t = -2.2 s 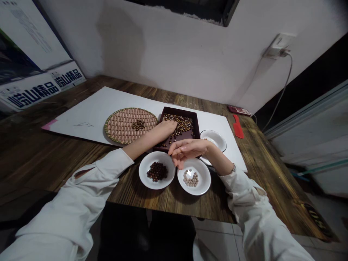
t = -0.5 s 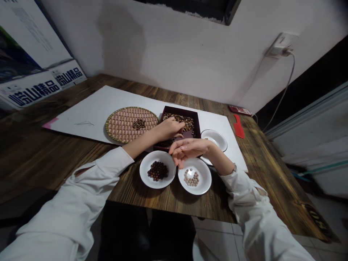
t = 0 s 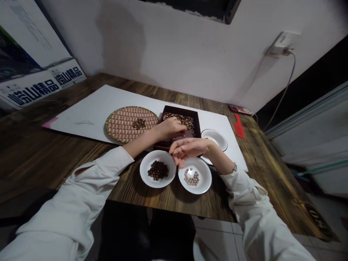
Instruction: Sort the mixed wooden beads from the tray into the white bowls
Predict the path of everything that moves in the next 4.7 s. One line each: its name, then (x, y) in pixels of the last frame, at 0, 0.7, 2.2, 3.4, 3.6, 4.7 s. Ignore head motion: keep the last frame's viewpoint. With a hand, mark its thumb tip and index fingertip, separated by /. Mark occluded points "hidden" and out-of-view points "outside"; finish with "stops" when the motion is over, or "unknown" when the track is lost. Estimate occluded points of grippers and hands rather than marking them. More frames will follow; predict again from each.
left hand: (184, 133)/(182, 134) (185, 132)/(183, 132) (186, 131)/(187, 132) (185, 129)/(189, 134) (185, 129)/(188, 135) (183, 123)/(186, 117)
right hand: (182, 149)/(171, 154) (181, 142)/(170, 146) (168, 144)/(165, 141) (168, 143)/(169, 135) (168, 142)/(168, 134) (171, 138)/(173, 129)

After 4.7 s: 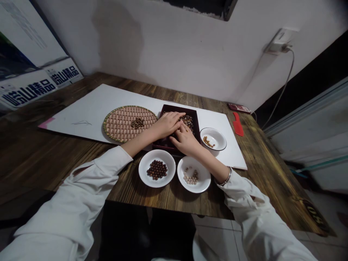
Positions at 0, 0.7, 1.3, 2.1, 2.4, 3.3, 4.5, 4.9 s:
left hand: (182, 122)/(185, 115) (179, 126)/(181, 119) (178, 127)/(181, 122) (178, 130)/(180, 127) (178, 130)/(179, 129) (177, 131)/(178, 129) (174, 132)/(174, 132) (172, 132)/(174, 131)
right hand: (170, 138)/(172, 128) (175, 133)/(180, 125) (179, 131)/(186, 116) (181, 127)/(189, 113) (182, 125)/(189, 112) (180, 127)/(183, 117) (177, 129)/(176, 123) (175, 132)/(174, 126)

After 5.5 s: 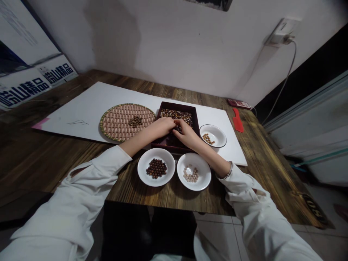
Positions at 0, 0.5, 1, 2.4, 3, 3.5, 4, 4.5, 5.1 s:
left hand: (171, 128)/(173, 128) (172, 129)/(174, 128) (172, 128)/(174, 127) (172, 128)/(175, 126) (172, 128)/(176, 126) (173, 127)/(177, 125) (173, 126)/(177, 126) (173, 126)/(177, 125) (173, 126)/(180, 124)
right hand: (173, 131)/(171, 123) (173, 131)/(171, 122) (173, 131)/(171, 121) (173, 130)/(171, 119) (173, 131)/(171, 119) (173, 130)/(173, 114) stops

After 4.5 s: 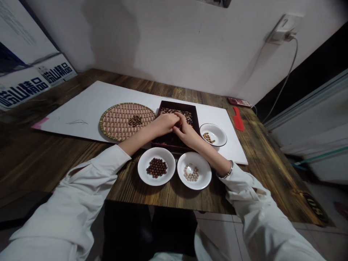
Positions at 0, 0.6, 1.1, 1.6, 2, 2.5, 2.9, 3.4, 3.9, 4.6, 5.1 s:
left hand: (173, 125)/(177, 124) (173, 125)/(180, 123) (174, 124)/(181, 122) (174, 124)/(182, 119) (175, 122)/(181, 120) (175, 122)/(181, 121) (176, 122)/(181, 124) (175, 126)/(180, 125) (174, 127)/(176, 124) (173, 128)/(175, 126) (172, 129)/(170, 130)
right hand: (174, 128)/(174, 113) (174, 127)/(175, 111) (174, 125)/(174, 115) (173, 125)/(172, 120) (174, 124)/(171, 119) (173, 124)/(170, 121) (174, 124)/(170, 126) (173, 125)/(174, 130) (173, 127)/(171, 130) stops

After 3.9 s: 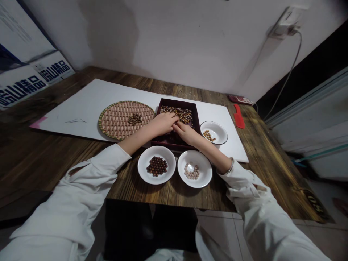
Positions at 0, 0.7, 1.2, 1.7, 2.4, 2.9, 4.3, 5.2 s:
left hand: (174, 125)/(176, 122) (173, 127)/(175, 124) (172, 127)/(170, 128) (172, 128)/(169, 129) (172, 131)/(169, 132) stops
right hand: (173, 125)/(171, 128) (172, 127)/(170, 128) (173, 127)/(170, 129) (174, 127)/(173, 133) (175, 128)/(173, 133) (174, 130)/(172, 133) (172, 132)/(172, 134) (170, 133)/(172, 134)

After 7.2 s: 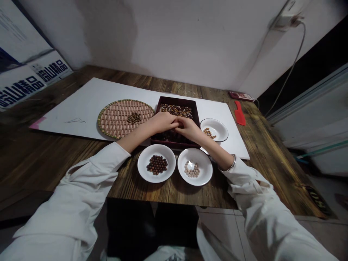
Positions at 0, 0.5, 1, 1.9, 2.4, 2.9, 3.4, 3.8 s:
left hand: (177, 123)/(175, 123) (181, 117)/(170, 126) (177, 130)/(175, 132) (176, 131)/(172, 132) (177, 131)/(174, 132) (175, 127)/(173, 127) (178, 119)/(180, 112) (180, 119)/(182, 115)
right hand: (175, 129)/(173, 128) (173, 134)/(170, 135) (177, 139)/(169, 142) (177, 137)/(171, 138) (176, 136)/(170, 138) (176, 120)/(174, 121) (178, 112)/(182, 117) (175, 115)/(182, 123)

